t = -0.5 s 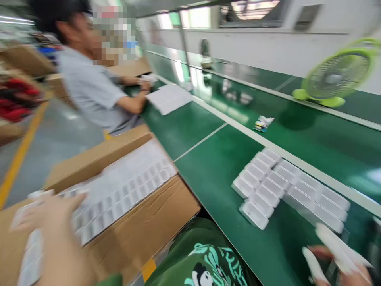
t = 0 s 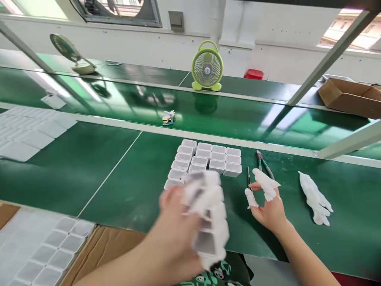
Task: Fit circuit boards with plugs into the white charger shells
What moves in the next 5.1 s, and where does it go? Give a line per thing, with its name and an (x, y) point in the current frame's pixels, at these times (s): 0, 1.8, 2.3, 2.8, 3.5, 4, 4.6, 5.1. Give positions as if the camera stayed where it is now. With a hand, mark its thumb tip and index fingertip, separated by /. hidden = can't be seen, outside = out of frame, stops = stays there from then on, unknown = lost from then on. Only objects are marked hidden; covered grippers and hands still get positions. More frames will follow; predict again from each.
small bunch of white charger shells: (210, 222) hidden hidden hidden (213, 191) stops
small bunch of white charger shells: hidden hidden hidden outside (235, 196) stops
white charger shell: hidden hidden hidden hidden (234, 213) (234, 212) (226, 200) (200, 167)
circuit board with white plug: hidden hidden hidden (294, 133) (294, 133) (294, 133) (255, 129) (284, 150)
left hand: (227, 246)/(226, 215) outside outside unknown

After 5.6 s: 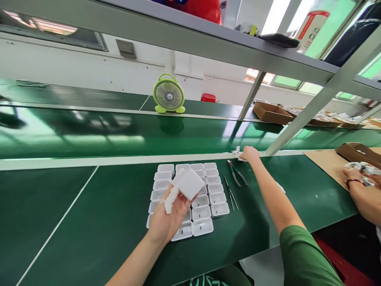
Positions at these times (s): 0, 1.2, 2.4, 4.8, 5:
white charger shell: (189, 184) (203, 208) (202, 208) (198, 211) (197, 214)
circuit board with white plug: (239, 154) (222, 179) (211, 178) (206, 188) (202, 181)
left hand: (176, 185)/(180, 169) (202, 213)/(204, 186) (204, 213)/(205, 185) (199, 209)/(199, 193) (197, 210)/(201, 192)
right hand: (238, 153)/(242, 152) (231, 242)/(224, 189) (220, 226)/(219, 187) (221, 247)/(218, 195) (212, 241)/(214, 193)

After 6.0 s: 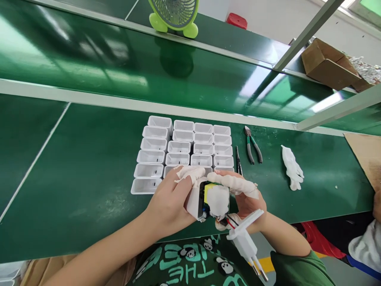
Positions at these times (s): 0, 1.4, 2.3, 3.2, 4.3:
white charger shell: (198, 199) (200, 201) (264, 269) (255, 219) (252, 218)
circuit board with white plug: (225, 210) (223, 210) outside (247, 212) (245, 211)
left hand: (200, 189)/(204, 181) (202, 192)/(206, 180) outside/(278, 225) (248, 217)/(266, 213) (228, 214)/(242, 215)
right hand: (213, 225)/(221, 178) (214, 224)/(219, 177) outside/(269, 256) (243, 219)/(250, 201) (242, 219)/(250, 205)

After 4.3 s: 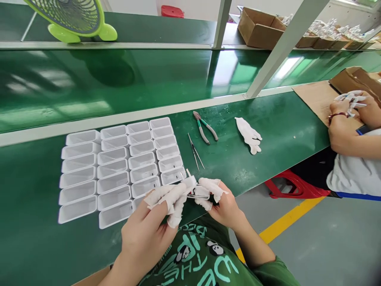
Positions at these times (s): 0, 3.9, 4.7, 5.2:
white charger shell: (201, 193) (185, 214) (181, 211) (209, 205)
circuit board with white plug: (193, 189) (174, 209) (167, 214) (197, 197)
left hand: (169, 199)/(182, 194) (185, 225)/(175, 193) unknown
right hand: (199, 198)/(197, 182) (197, 230)/(194, 210) (191, 217)/(194, 207) (209, 208)/(204, 194)

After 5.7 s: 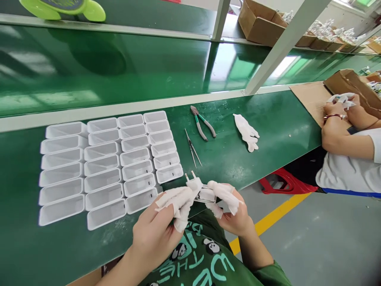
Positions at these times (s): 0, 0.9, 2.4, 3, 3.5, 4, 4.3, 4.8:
white charger shell: (207, 195) (205, 196) hidden (198, 202) (197, 202) (197, 202) (195, 144) (177, 80)
circuit board with white plug: (196, 189) (198, 185) hidden (196, 173) (183, 176) (196, 169) (196, 111) (170, 62)
left hand: (177, 203)/(191, 203) (184, 191)/(197, 180) (172, 227)/(185, 226) (188, 230)/(184, 203) (190, 222)/(187, 198) (186, 222)/(187, 203) (90, 220)/(101, 201) outside
right hand: (211, 200)/(209, 187) (202, 200)/(198, 189) unknown

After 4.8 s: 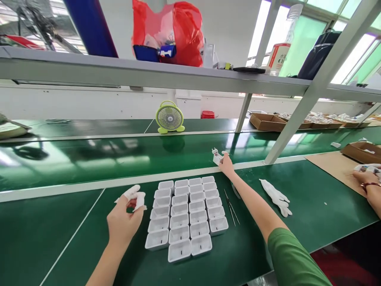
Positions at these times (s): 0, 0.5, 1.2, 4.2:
white charger shell: (218, 160) (209, 160) (197, 163) (197, 163)
circuit board with white plug: (215, 152) (206, 153) (193, 155) (193, 155)
left hand: (140, 201)/(139, 191) (143, 203)/(143, 192) (149, 197)/(149, 187) (156, 197)/(159, 194)
right hand: (216, 159)/(218, 154) (210, 164)/(211, 159) (225, 178)/(229, 162) unknown

